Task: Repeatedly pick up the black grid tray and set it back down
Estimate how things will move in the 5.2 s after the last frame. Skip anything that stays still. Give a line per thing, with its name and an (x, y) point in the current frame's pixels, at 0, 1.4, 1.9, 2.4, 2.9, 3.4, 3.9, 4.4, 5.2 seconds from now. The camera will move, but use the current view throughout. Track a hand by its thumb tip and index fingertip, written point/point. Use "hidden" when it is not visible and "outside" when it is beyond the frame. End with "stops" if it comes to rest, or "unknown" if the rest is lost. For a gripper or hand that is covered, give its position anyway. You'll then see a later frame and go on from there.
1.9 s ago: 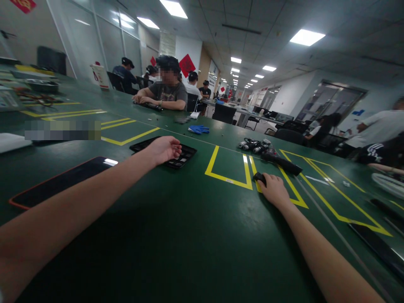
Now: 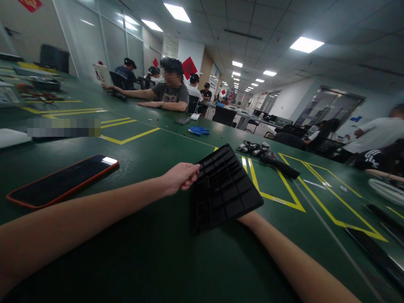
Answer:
black grid tray: (224, 187) (224, 187) (225, 187) (213, 172) (165, 153) stops
left hand: (201, 168)/(197, 173) (208, 181)/(202, 186) (206, 182)/(203, 178) (200, 173)/(194, 166) (173, 152)/(168, 150) (208, 211)/(217, 192) (209, 301)/(207, 293) (209, 280)/(201, 286) unknown

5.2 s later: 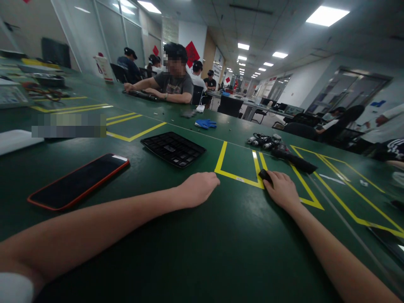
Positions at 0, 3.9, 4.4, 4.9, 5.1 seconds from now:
black grid tray: (173, 149) (245, 205) (243, 192) (167, 144) (168, 144)
small black flashlight: (268, 177) hidden hidden (288, 183) (288, 184)

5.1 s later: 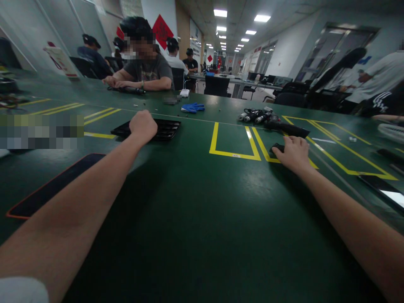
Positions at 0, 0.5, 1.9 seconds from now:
left hand: (154, 118)/(155, 119) (210, 157)/(217, 153) (191, 135)/(193, 136)
right hand: (272, 147)/(281, 138) (216, 183)/(215, 164) (276, 150)/(278, 144)

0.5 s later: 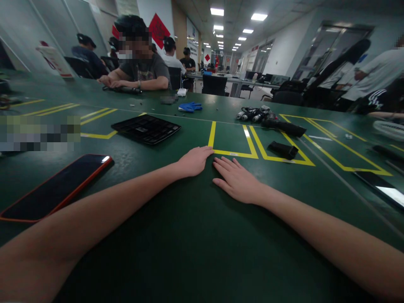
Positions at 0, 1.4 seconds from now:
left hand: (207, 157)/(214, 153) (188, 135)/(189, 136)
right hand: (212, 182)/(212, 164) (273, 148)/(275, 143)

